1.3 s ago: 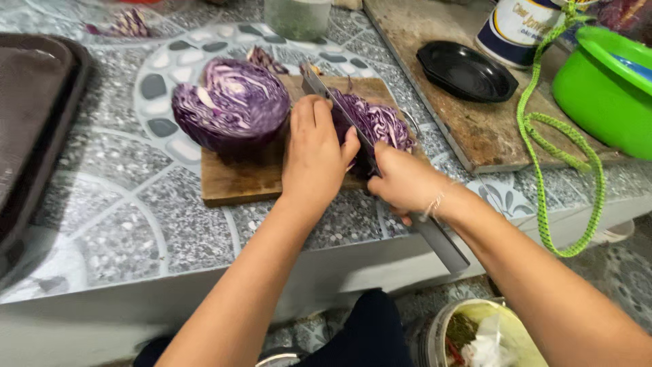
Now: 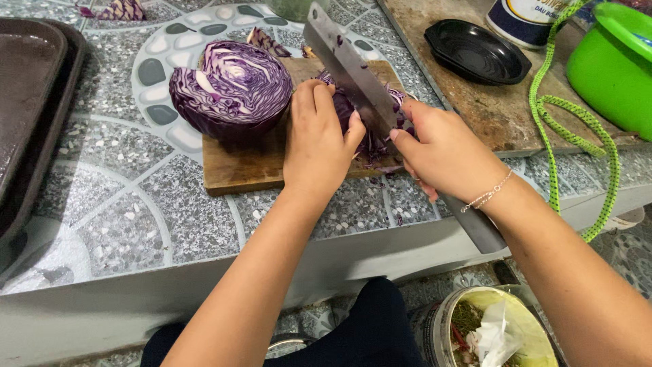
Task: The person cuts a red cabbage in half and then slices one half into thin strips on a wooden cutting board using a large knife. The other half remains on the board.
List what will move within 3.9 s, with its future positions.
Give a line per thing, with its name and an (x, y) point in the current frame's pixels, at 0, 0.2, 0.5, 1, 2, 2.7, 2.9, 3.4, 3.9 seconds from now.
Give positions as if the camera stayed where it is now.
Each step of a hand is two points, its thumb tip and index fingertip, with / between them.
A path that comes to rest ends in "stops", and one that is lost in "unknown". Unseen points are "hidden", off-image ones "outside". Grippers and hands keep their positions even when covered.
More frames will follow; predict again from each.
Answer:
large steel cleaver knife: (380, 116) (380, 116) (381, 117) (384, 120) (372, 108) (370, 127) (361, 125) (357, 132) (365, 131)
right hand: (390, 135)/(383, 128) (391, 134)/(392, 137) (393, 136)/(393, 137) (392, 137)/(401, 144) (376, 130)/(392, 134) (377, 165)/(380, 142) (365, 172)/(371, 137) (366, 179)/(370, 145) (377, 167)/(380, 155)

